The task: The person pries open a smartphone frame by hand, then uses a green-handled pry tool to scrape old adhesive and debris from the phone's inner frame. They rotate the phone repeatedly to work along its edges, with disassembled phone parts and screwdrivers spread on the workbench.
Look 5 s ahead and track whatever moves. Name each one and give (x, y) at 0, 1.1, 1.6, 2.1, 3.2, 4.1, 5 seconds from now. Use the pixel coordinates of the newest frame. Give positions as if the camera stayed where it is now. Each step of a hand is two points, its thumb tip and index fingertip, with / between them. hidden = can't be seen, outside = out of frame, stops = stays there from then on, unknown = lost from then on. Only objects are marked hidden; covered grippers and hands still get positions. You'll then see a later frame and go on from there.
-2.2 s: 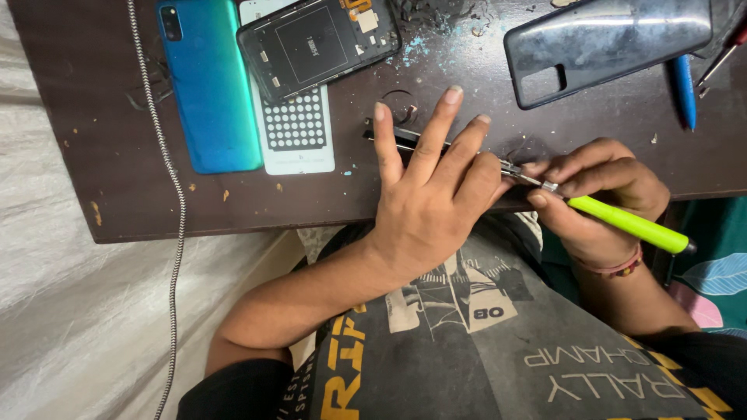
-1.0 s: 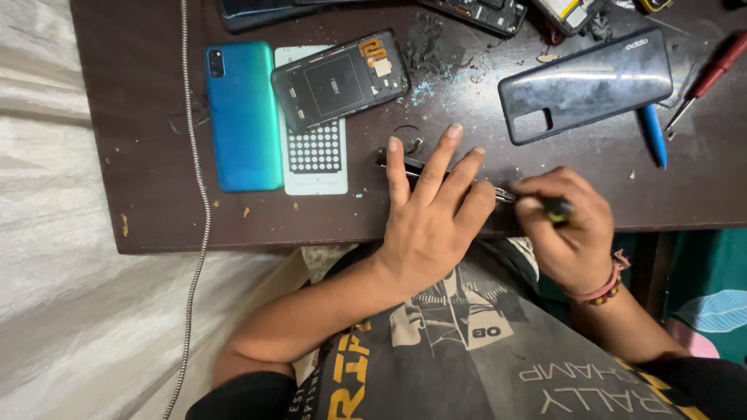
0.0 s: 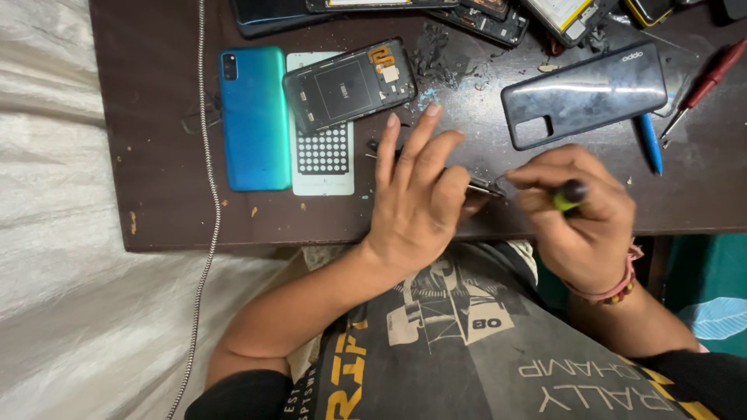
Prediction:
green-handled pry tool: (558, 197) (580, 274) (576, 279) (577, 280) (567, 281) (566, 280) (574, 264)
smartphone inner frame: (439, 170) (440, 199) (440, 201) (440, 201) (439, 198) (440, 203) (446, 197)
black phone display panel with orange flex cable: (439, 175) (445, 213) (446, 215) (448, 215) (447, 212) (448, 213) (447, 206)
left hand: (487, 191)/(459, 174) (490, 202)/(442, 201) (491, 204)/(443, 206) (492, 205)/(444, 205) (491, 199)/(442, 201) (491, 206)/(447, 210) (490, 205)/(443, 199)
right hand: (528, 190)/(522, 174) (517, 261)/(548, 253) (521, 264)/(553, 255) (522, 265)/(552, 258) (511, 259)/(542, 252) (508, 254)/(541, 251) (520, 269)/(549, 239)

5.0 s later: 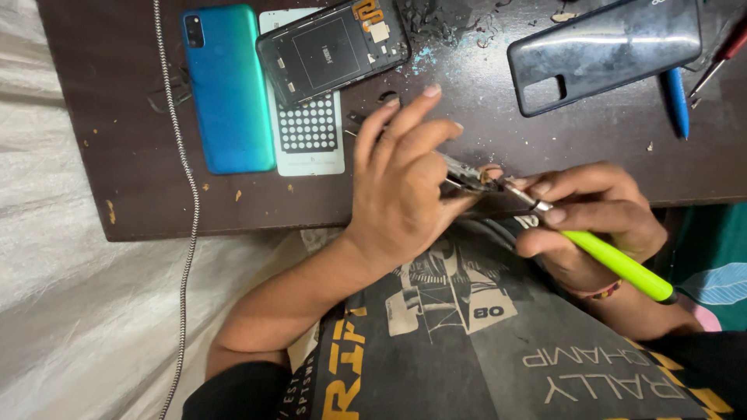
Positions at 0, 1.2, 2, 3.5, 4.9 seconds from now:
green-handled pry tool: (586, 243) (595, 243) (594, 243) (499, 80) (499, 80)
smartphone inner frame: (447, 170) (456, 171) (462, 173) (419, 133) (426, 142)
black phone display panel with orange flex cable: (448, 180) (456, 176) (462, 181) (435, 135) (432, 141)
left hand: (494, 176)/(443, 173) (485, 191)/(454, 163) (488, 183)/(456, 165) (468, 144)/(397, 100) (441, 174)/(421, 84)
right hand: (525, 245)/(558, 212) (515, 214)/(553, 206) (512, 211)/(544, 207) (471, 212)/(487, 158) (468, 230)/(448, 147)

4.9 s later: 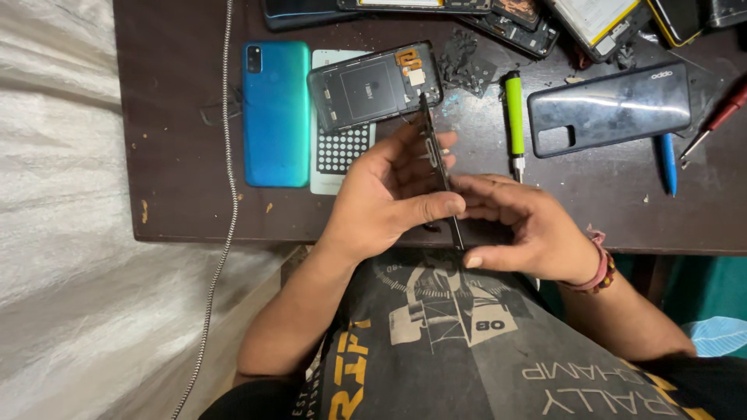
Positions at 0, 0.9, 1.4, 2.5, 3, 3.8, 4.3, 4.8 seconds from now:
smartphone inner frame: (439, 175) (444, 178) (440, 172) (442, 182) (444, 185) (446, 189) (444, 183) (444, 182)
black phone display panel with orange flex cable: (445, 175) (450, 178) (450, 172) (450, 180) (452, 183) (454, 185) (465, 172) (468, 172)
left hand: (453, 205)/(439, 123) (456, 209)/(448, 138) (456, 208)/(445, 134) (457, 222)/(458, 142) (460, 229)/(458, 142) (465, 239)/(462, 145) (462, 224)/(448, 128) (459, 222)/(454, 141)
right hand: (473, 261)/(458, 182) (474, 257)/(457, 182) (479, 250)/(462, 174) (473, 261)/(467, 164) (479, 266)/(472, 168) (479, 265)/(475, 169) (497, 251)/(478, 162) (512, 251)/(492, 164)

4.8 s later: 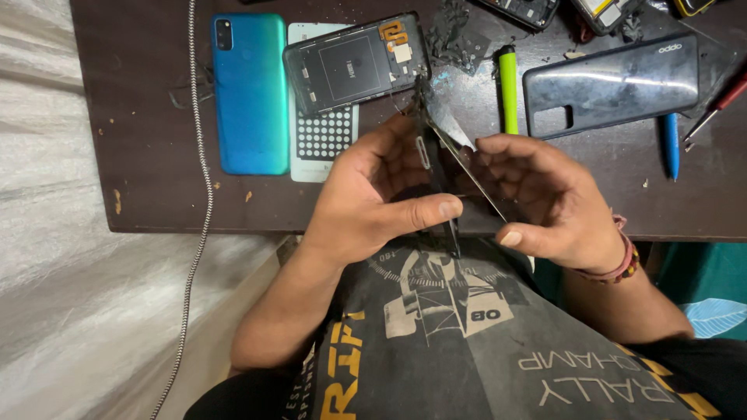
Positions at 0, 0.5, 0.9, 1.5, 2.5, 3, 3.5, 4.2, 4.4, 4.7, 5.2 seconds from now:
smartphone inner frame: (434, 167) (430, 170) (437, 169) (431, 166) (456, 186) (459, 192) (464, 189) (458, 206) stops
black phone display panel with orange flex cable: (461, 155) (471, 161) (459, 159) (473, 149) (473, 175) (481, 181) (510, 186) (484, 201) (478, 204) (474, 209) (483, 199)
left hand: (449, 209)/(446, 123) (437, 199)/(439, 129) (451, 202)/(445, 116) (443, 180)/(441, 115) (472, 232)/(452, 120) (470, 250)/(459, 128) (488, 251)/(452, 127) (483, 269)/(459, 142) (483, 277)/(462, 145) (483, 280)/(465, 159) (478, 270)/(450, 154)
right hand: (504, 238)/(486, 147) (535, 245)/(498, 148) (489, 237)/(481, 143) (537, 214)/(498, 134) (486, 237)/(482, 133) (489, 250)/(488, 140) (492, 252)/(481, 148) (487, 260)/(483, 152) (484, 258)/(482, 156) (482, 263)/(480, 162) (476, 258)/(490, 151)

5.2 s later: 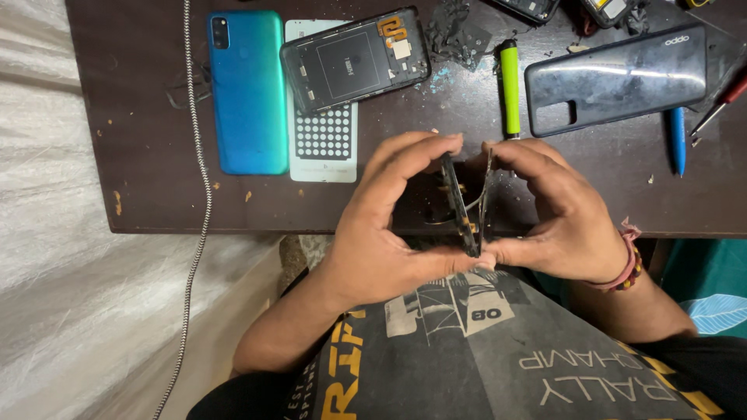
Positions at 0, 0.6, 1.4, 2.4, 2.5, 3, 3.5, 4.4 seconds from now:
smartphone inner frame: (456, 204) (456, 202) (427, 188) (413, 197) (416, 200) (420, 196) (429, 214) (421, 209)
black phone display panel with orange flex cable: (486, 196) (498, 200) (521, 185) (642, 129) (645, 133) (638, 129) (555, 178) (642, 160)
left hand: (481, 269)/(451, 151) (474, 275)/(453, 148) (445, 257)/(417, 126) (413, 257)/(389, 123) (415, 256)/(393, 124) (431, 260)/(401, 125) (442, 279)/(416, 150) (420, 277)/(397, 138)
right hand: (479, 256)/(492, 148) (495, 262)/(494, 151) (511, 260)/(506, 141) (648, 199)/(606, 83) (665, 191)/(620, 75) (625, 207)/(603, 80) (555, 239)/(513, 134) (703, 225)/(585, 106)

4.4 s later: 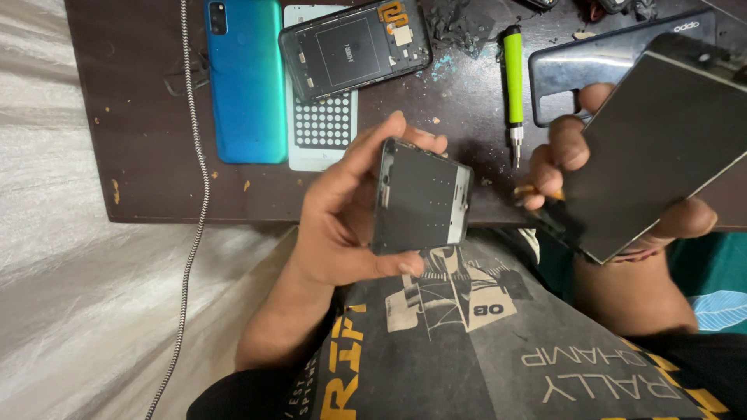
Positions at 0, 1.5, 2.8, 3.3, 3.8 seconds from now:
green-handled pry tool: (515, 94) (515, 94) (551, 230) (553, 235) (546, 244)
smartphone inner frame: (421, 201) (416, 157) (439, 166) stops
black phone display panel with orange flex cable: (648, 149) (638, 80) (654, 97) stops
left hand: (420, 269)/(398, 129) (386, 135)/(414, 103) (415, 147)/(365, 77) (414, 147)/(368, 77) (414, 147)/(371, 75)
right hand: (709, 217)/(590, 96) (601, 117)/(655, 80) (506, 213)/(531, 208) (505, 215)/(532, 217) (507, 232)/(523, 225)

